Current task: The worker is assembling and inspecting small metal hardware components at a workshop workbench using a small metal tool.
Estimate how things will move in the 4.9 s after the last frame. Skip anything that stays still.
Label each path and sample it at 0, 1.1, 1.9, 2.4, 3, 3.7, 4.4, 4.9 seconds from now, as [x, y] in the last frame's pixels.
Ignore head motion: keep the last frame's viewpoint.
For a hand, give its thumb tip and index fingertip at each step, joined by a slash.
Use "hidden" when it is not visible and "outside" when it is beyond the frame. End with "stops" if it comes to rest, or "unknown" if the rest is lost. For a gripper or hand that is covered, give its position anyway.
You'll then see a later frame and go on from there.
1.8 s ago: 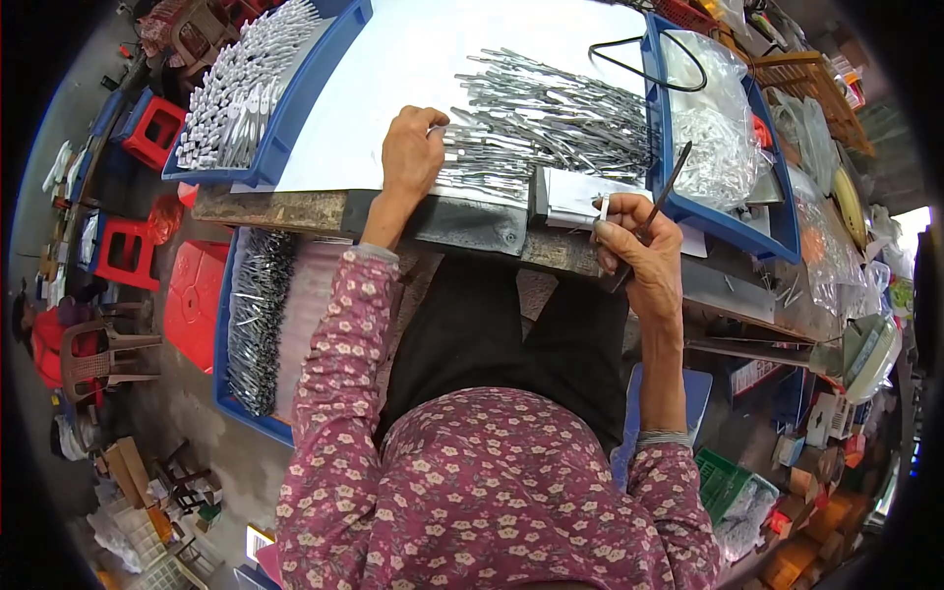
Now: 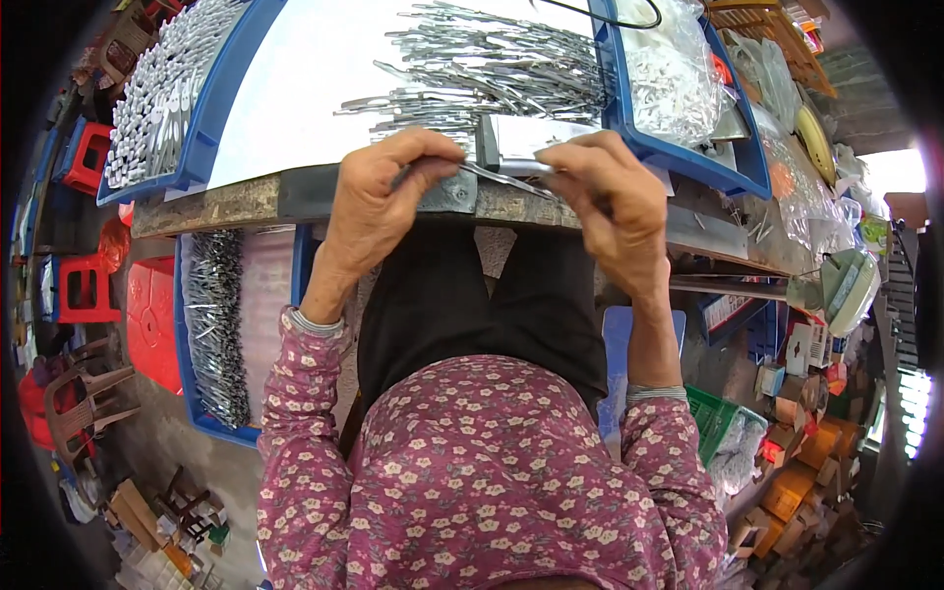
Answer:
dark-handled screwdriver-like tool: hidden [566, 255] [622, 96] [666, 122] [606, 105] [571, 118] [700, 98] [632, 84]
thin metal strip: [494, 176] [510, 185] [529, 154] [534, 152] [531, 154] [524, 148] [560, 150] [491, 171]
small white plastic insert: [549, 192] [520, 191] hidden hidden hidden hidden hidden hidden
left hand: [444, 166]/[457, 153] [499, 186]/[513, 170] [512, 150]/[510, 145] [511, 150]/[510, 148] [511, 148]/[510, 146] [507, 145]/[506, 144] [538, 151]/[538, 147] [455, 184]/[456, 173]
right hand: [559, 180]/[548, 152] [569, 221]/[544, 198] [559, 96]/[552, 84] [566, 108]/[582, 96] [564, 122]/[582, 117] [546, 126]/[558, 116] [690, 121]/[684, 111] [649, 102]/[644, 92]

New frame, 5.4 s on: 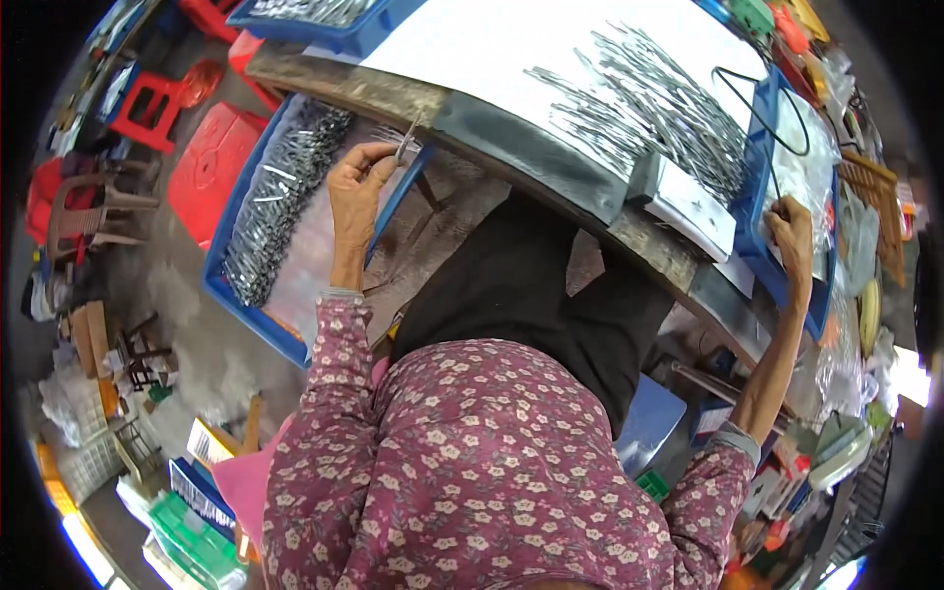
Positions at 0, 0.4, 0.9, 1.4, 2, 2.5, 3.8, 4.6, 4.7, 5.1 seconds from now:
dark-handled screwdriver-like tool: [777, 199] [784, 209] [807, 216] [817, 237] [768, 240] [737, 258] [650, 283] [728, 216] [757, 194] [741, 191]
thin metal strip: [407, 140] [379, 173] [387, 146] hidden hidden hidden hidden hidden hidden hidden
thin metal strip: hidden hidden hidden hidden [559, 87] [587, 104] [646, 221] [674, 200] [673, 199] [666, 197]
small white plastic insert: hidden hidden hidden [786, 241] [731, 229] [702, 212] [652, 230] hidden hidden hidden
left hand: [398, 162]/[397, 153] [379, 180]/[370, 166] [387, 153]/[380, 144] [404, 122]/[405, 113] [544, 84]/[543, 74] [578, 93]/[574, 99] [649, 200]/[651, 216] [656, 184]/[659, 180] stops
right hand: [774, 213]/[779, 220] [784, 227]/[788, 232] [794, 237]/[793, 234] [789, 238]/[791, 231] [735, 238]/[738, 225] [703, 224]/[710, 211] [667, 265]/[668, 243] [711, 201]/[713, 185] [718, 181]/[717, 167] [705, 183]/[717, 172]

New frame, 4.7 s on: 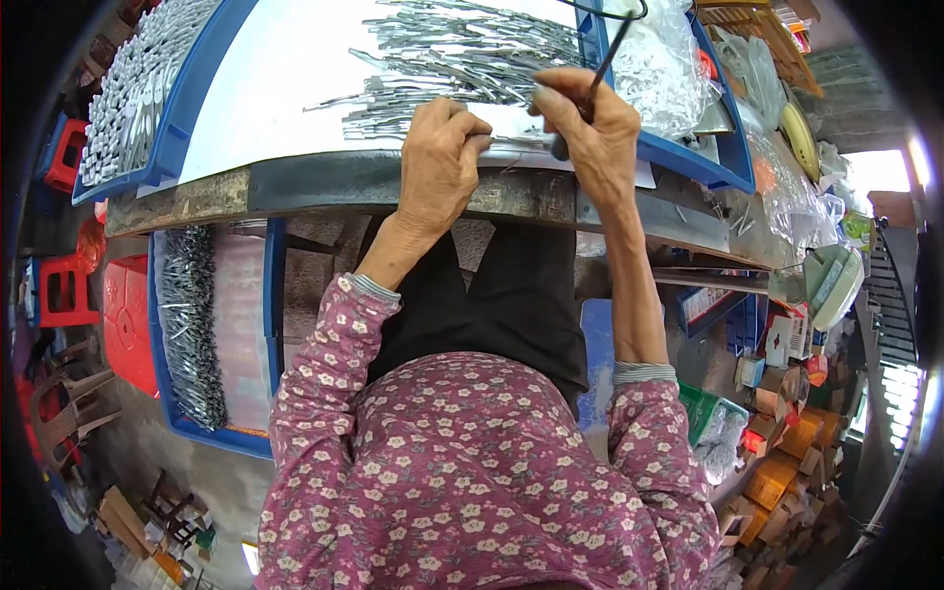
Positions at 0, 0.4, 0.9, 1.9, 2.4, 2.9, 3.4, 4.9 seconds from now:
dark-handled screwdriver-like tool: [594, 86] [571, 92] [638, 96] [639, 60] [617, 62] [669, 75] [672, 79] [720, 104]
thin metal strip: [507, 140] [500, 142] [510, 143] [530, 135] [271, 208] [239, 265] [249, 234] hidden
left hand: [483, 136]/[482, 133] [483, 139]/[484, 137] [483, 138]/[483, 135] [498, 143]/[499, 136] [261, 234]/[262, 230] [248, 272]/[236, 262] [256, 236]/[245, 235] [306, 107]/[306, 101]
right hand: [541, 97]/[534, 82] [523, 108]/[535, 87] [579, 97]/[589, 93] [648, 87]/[646, 74] [638, 77]/[625, 59] [685, 89]/[680, 77] [681, 95]/[683, 89] [683, 105]/[675, 106]

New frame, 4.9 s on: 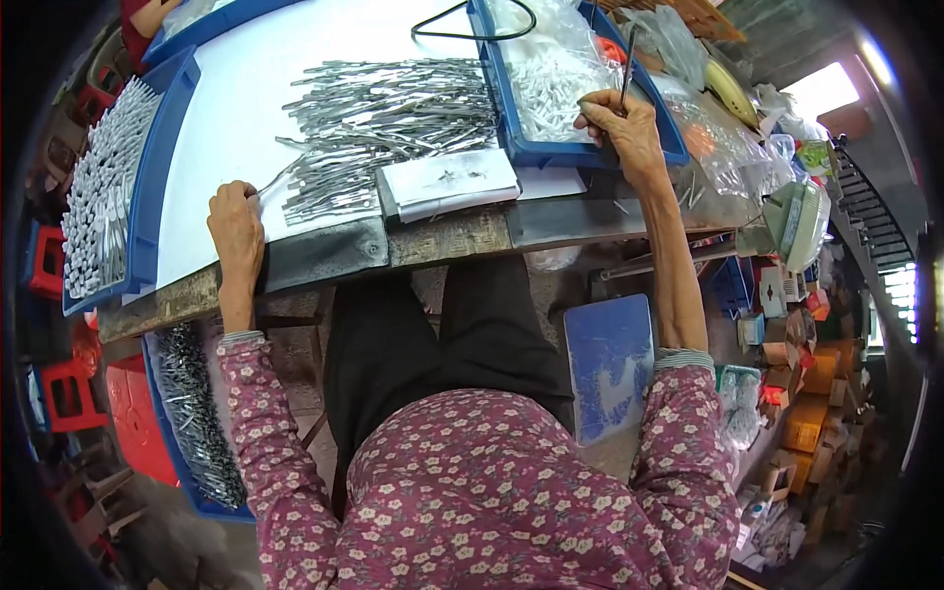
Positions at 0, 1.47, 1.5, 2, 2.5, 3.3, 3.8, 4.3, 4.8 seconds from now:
dark-handled screwdriver-like tool: [624, 88] [463, 171] [464, 168] [451, 152] [429, 213] [463, 275] [468, 278] [466, 187] [449, 130]
thin metal strip: [277, 177] [469, 271] [469, 271] [460, 264] [418, 242] [429, 239] [429, 234] [430, 188] [421, 194]
small white plastic insert: [586, 118] [444, 202] [444, 203] [437, 174] [439, 237] [438, 240] [436, 237] hidden hidden
left hand: [251, 199]/[250, 193] [437, 262]/[435, 250] [436, 262]/[435, 250] [419, 253]/[421, 243] [392, 240]/[397, 235] [411, 239]/[417, 230] [414, 234]/[421, 227] [399, 193]/[401, 183] [404, 197]/[406, 192]
right hand: [587, 103]/[582, 105] [437, 216]/[434, 212] [436, 218]/[433, 213] [412, 197]/[416, 192] [442, 236]/[430, 195] [478, 251]/[452, 238] [481, 253]/[455, 236] [467, 181]/[443, 166] [420, 163]/[424, 140]

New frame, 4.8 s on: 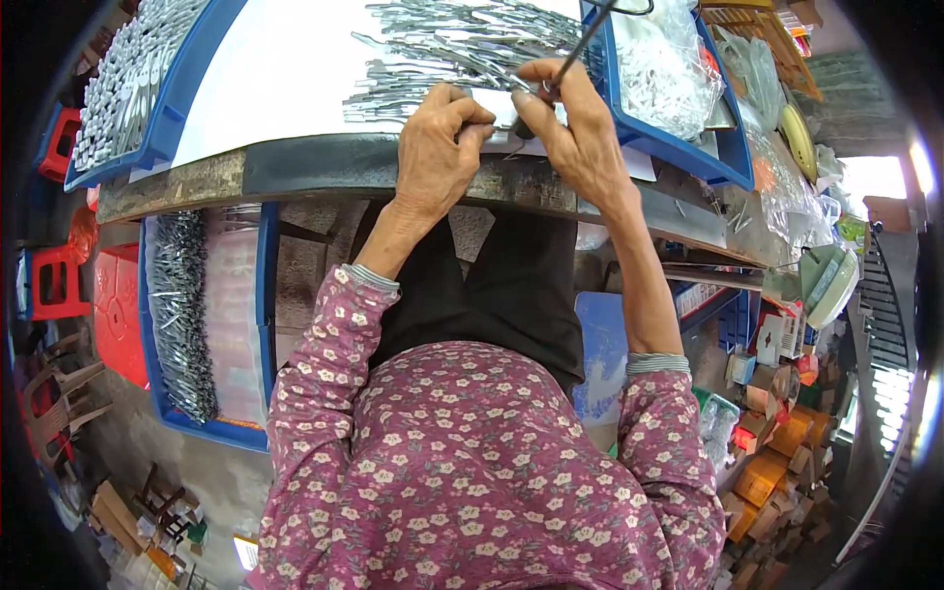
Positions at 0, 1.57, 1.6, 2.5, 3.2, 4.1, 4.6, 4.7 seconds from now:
dark-handled screwdriver-like tool: [561, 74] [665, 72] [658, 71] [628, 74] [665, 83] [548, 194] [546, 150] [544, 151]
thin metal strip: [501, 130] [544, 134] [543, 133] [229, 219] [241, 251] [236, 224] hidden hidden
small white plastic insert: hidden hidden hidden hidden hidden [546, 169] [505, 168] [502, 174]
left hand: [483, 128]/[486, 123] [517, 131]/[517, 126] [515, 130]/[516, 126] [230, 224]/[225, 211] [240, 251]/[224, 244] [252, 217]/[246, 212] [246, 189]/[242, 180] [317, 126]/[316, 112]
right hand: [522, 96]/[528, 75] [666, 104]/[663, 93] [660, 100]/[658, 91] [635, 94]/[641, 92] [667, 84]/[664, 81] [559, 182]/[556, 173] [510, 187]/[501, 165] [506, 192]/[499, 169]

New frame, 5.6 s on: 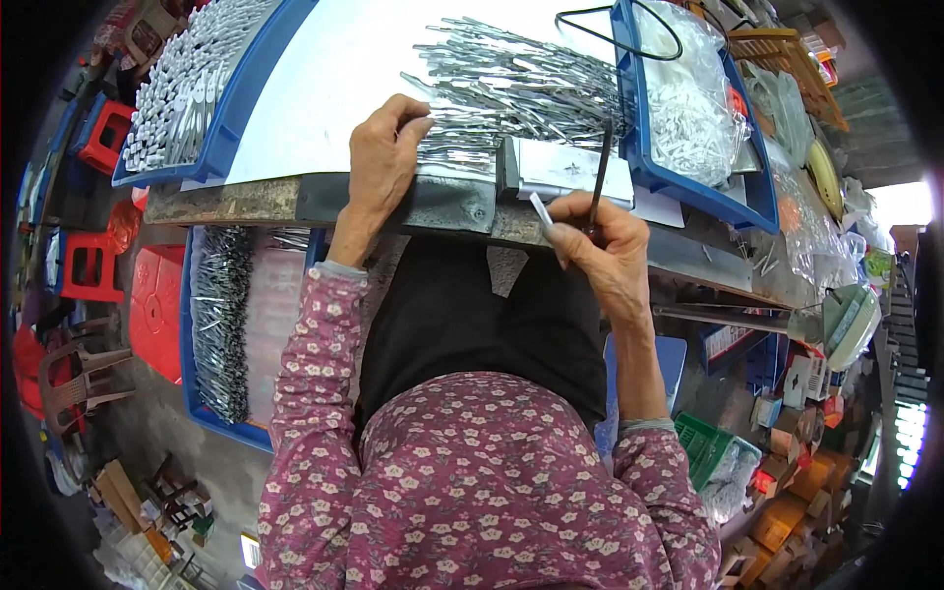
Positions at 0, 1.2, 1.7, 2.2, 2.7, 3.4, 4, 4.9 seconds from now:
dark-handled screwdriver-like tool: [597, 192] [536, 277] [549, 259] [612, 173] [608, 131] [659, 150] [751, 166] [711, 127]
thin metal strip: [440, 118] [509, 223] [517, 214] [554, 174] [545, 173] [564, 178] [578, 181] [579, 181]
small white plastic insert: [541, 211] [519, 233] [524, 219] hidden hidden hidden hidden hidden
left hand: [423, 121]/[423, 116] [495, 209]/[503, 207] [502, 201]/[508, 199] [527, 168]/[527, 165] [532, 170]/[532, 166] [531, 170]/[530, 167] [552, 179]/[555, 170] [558, 174]/[557, 170]
right hand: [548, 229]/[547, 216] [542, 251]/[534, 234] [563, 249]/[543, 228] [593, 171]/[581, 151] [568, 145]/[575, 130] [629, 138]/[628, 128] [719, 157]/[719, 160] [695, 142]/[697, 132]

